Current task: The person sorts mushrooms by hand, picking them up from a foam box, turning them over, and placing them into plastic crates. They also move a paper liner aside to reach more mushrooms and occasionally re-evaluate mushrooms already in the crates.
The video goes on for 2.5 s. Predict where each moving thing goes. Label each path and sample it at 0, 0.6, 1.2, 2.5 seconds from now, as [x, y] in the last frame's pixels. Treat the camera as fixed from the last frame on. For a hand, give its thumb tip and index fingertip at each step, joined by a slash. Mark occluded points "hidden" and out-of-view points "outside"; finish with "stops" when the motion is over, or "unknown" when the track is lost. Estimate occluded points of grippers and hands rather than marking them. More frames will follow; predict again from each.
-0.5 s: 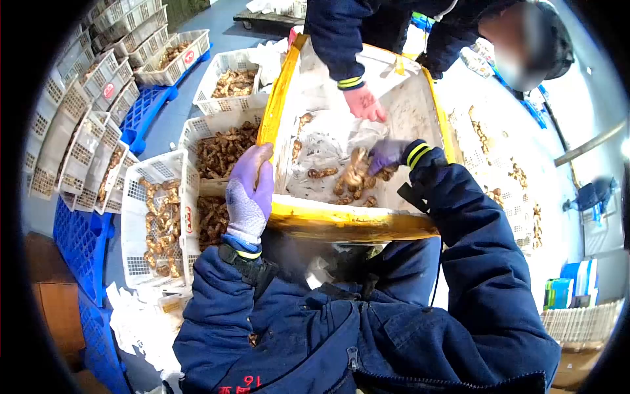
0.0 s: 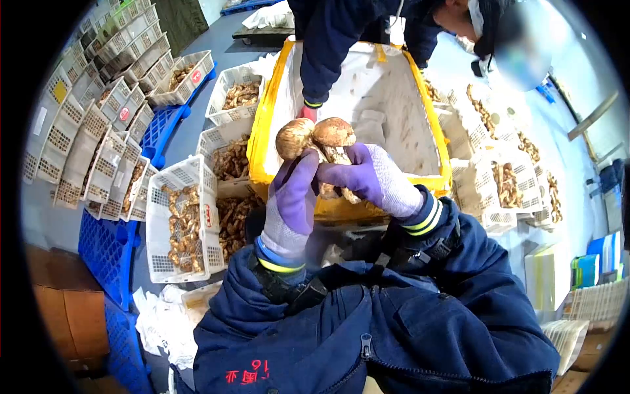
matsutake mushroom with round brown cap: [300, 148] [328, 172] [362, 171] [420, 169]
matsutake mushroom with long thick stem: [337, 152] [426, 174] [466, 177] [474, 173]
left hand: [304, 155]/[316, 139] [314, 173]/[340, 165] [365, 166]/[383, 168] [431, 180]/[426, 169]
right hand: [326, 172]/[328, 181] [433, 164]/[399, 179] [479, 173]/[450, 177] [474, 175]/[459, 177]

